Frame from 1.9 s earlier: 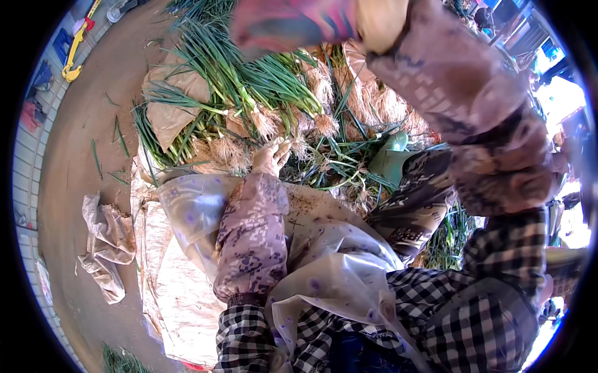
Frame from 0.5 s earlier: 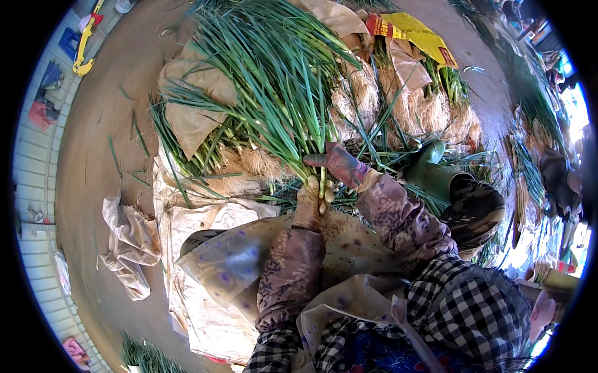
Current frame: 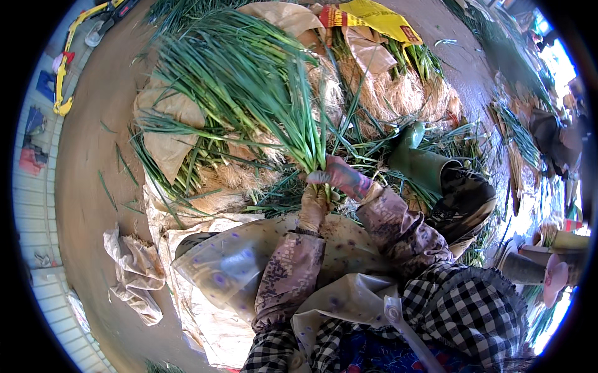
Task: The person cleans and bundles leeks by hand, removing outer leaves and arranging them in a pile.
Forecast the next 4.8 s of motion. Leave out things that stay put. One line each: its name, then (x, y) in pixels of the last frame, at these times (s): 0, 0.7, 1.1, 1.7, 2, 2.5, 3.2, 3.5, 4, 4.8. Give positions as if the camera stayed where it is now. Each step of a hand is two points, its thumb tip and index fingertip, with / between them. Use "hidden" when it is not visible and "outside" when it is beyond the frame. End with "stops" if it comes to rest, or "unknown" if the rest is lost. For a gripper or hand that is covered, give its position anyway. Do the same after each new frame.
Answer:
bunch of green leeks: (301, 140) (287, 153) (283, 158) (283, 148) (373, 231) hidden hidden hidden hidden hidden
bunch of leeks with pale roots: hidden (363, 120) (339, 131) (390, 114) (391, 111) (342, 121) (286, 160) (272, 161) (275, 166) (287, 169)
left hand: (323, 183)/(327, 181) (298, 177)/(304, 174) (304, 177)/(311, 175) (310, 185)/(314, 188) (346, 232)/(341, 231) (364, 224)/(360, 219) (320, 203)/(324, 199) (297, 206)/(306, 200) (314, 205)/(318, 204) (320, 208)/(316, 197)
right hand: (311, 175)/(303, 161) (349, 147)/(344, 149) (331, 155)/(328, 156) (379, 123)/(377, 125) (382, 124)/(376, 126) (334, 154)/(335, 157) (301, 189)/(305, 183) (295, 184)/(292, 182) (285, 168)/(287, 172) (324, 209)/(326, 209)

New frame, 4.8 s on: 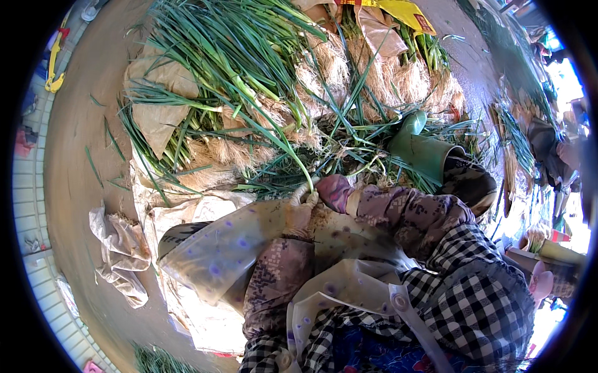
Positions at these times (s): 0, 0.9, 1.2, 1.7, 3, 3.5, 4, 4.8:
bunch of leeks with pale roots: (285, 147) (230, 169) (214, 180) (251, 161) (179, 187) (264, 174) (262, 178) (243, 167)
left hand: (318, 192)/(314, 180) (279, 166)/(292, 156) (261, 171)/(266, 159) (304, 168)/(302, 161) (225, 167)/(226, 163) (316, 173)/(323, 171) (311, 179)/(317, 176) (276, 174)/(281, 175)
right hand: (321, 193)/(323, 192) (304, 120)/(309, 115) (305, 97)/(303, 98) (299, 131)/(291, 135) (366, 137)/(360, 137) (308, 162)/(310, 159) (297, 149)/(298, 153) (360, 195)/(360, 193)

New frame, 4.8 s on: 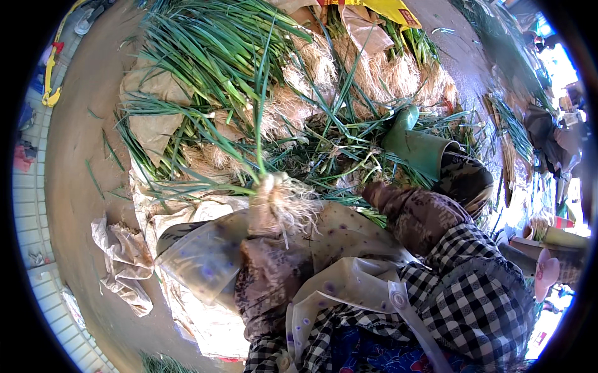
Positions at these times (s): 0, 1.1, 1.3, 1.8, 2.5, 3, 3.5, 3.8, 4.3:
bunch of leeks with pale roots: (238, 168) (183, 186) (180, 197) (175, 194) (209, 183) (230, 176) (241, 173) (223, 180) (236, 180)
thin green leek: hidden (308, 185) (298, 176) (358, 170) hidden hidden hidden hidden hidden
left hand: (271, 174)/(276, 175) (214, 183)/(221, 165) (207, 184)/(212, 165) (217, 175)/(213, 161) (252, 168)/(255, 155) (272, 173)/(269, 163) (282, 176)/(280, 174) (256, 176)/(256, 174) (263, 181)/(274, 178)
right hand: (359, 193)/(358, 191) (347, 191)/(344, 185) (341, 172)/(337, 167) (382, 202)/(382, 196) (312, 43)/(306, 45) (292, 183)/(288, 175) (260, 123)/(261, 120) (307, 142)/(306, 142) (305, 152)/(299, 146)

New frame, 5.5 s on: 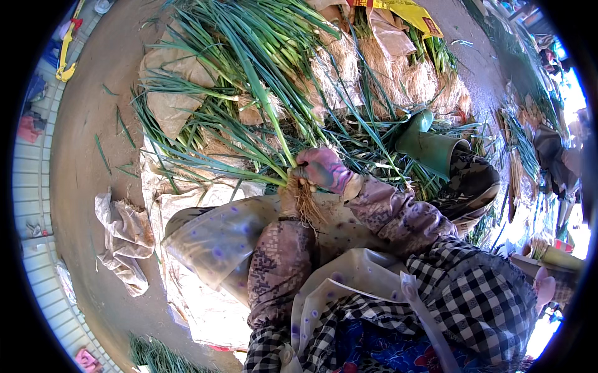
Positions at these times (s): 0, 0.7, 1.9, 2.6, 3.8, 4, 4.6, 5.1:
bunch of leeks with pale roots: (262, 160) (246, 153) (243, 158) (250, 160) (267, 160) (264, 162) (258, 153) (261, 155)
left hand: (293, 169)/(304, 173) (272, 154)/(283, 139) (284, 159)/(282, 154) (284, 156)/(292, 155) (307, 164)/(313, 166) (307, 164)/(312, 169) (301, 157)/(301, 153) (302, 159)/(298, 157)
right hand: (297, 169)/(298, 165) (342, 174)/(346, 171) (323, 144)/(318, 145) (298, 117)/(304, 121) (286, 126)/(288, 127) (296, 123)/(294, 128) (368, 167)/(371, 164) (301, 121)/(300, 113)

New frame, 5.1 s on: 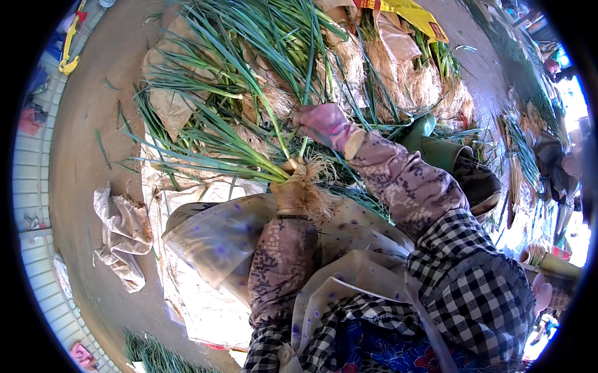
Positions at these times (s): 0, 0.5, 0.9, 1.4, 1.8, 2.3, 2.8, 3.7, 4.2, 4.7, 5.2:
bunch of leeks with pale roots: (260, 159) (256, 161) (267, 153) (269, 151) (267, 157) (283, 147) (282, 137) (279, 136) (244, 153) (274, 153) (290, 153)
left hand: (300, 163)/(297, 161) (297, 163)/(294, 161) (301, 169)/(295, 164) (303, 164)/(305, 164) (302, 175)/(298, 163) (316, 167)/(308, 157) (309, 175)/(293, 165) (300, 166)/(299, 167) (286, 158)/(292, 152) (309, 169)/(307, 169) (326, 173)/(323, 170)
right hand: (300, 124)/(299, 116) (366, 182)/(363, 178) (297, 170)/(300, 161) (330, 152)/(326, 149) (320, 143)/(319, 145) (311, 146)/(306, 135) (294, 175)/(297, 172) (368, 174)/(371, 170) (323, 111)/(321, 110) (311, 148)/(309, 146) (318, 113)/(318, 114)

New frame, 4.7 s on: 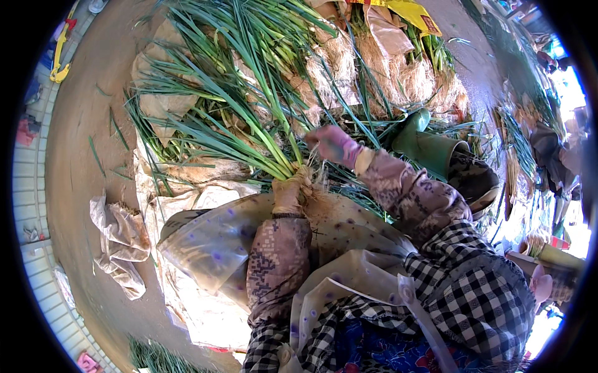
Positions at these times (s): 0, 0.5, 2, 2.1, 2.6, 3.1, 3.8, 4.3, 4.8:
bunch of leeks with pale roots: (266, 154) (283, 153) (258, 160) (253, 161) (247, 161) (257, 164) (161, 164) (200, 170) (180, 191)
left hand: (303, 169)/(301, 170) (321, 173)/(317, 170) (286, 167)/(289, 169) (281, 166)/(286, 170) (276, 165)/(283, 164) (288, 170)/(294, 167) (212, 187)/(221, 162) (237, 169)/(245, 156) (212, 185)/(217, 189)
right hand: (304, 148)/(302, 145) (311, 111)/(311, 112) (297, 159)/(291, 156) (297, 152)/(292, 154) (322, 227)/(314, 222) (263, 134)/(259, 133) (373, 165)/(374, 163) (323, 150)/(320, 142) (346, 168)/(347, 162)

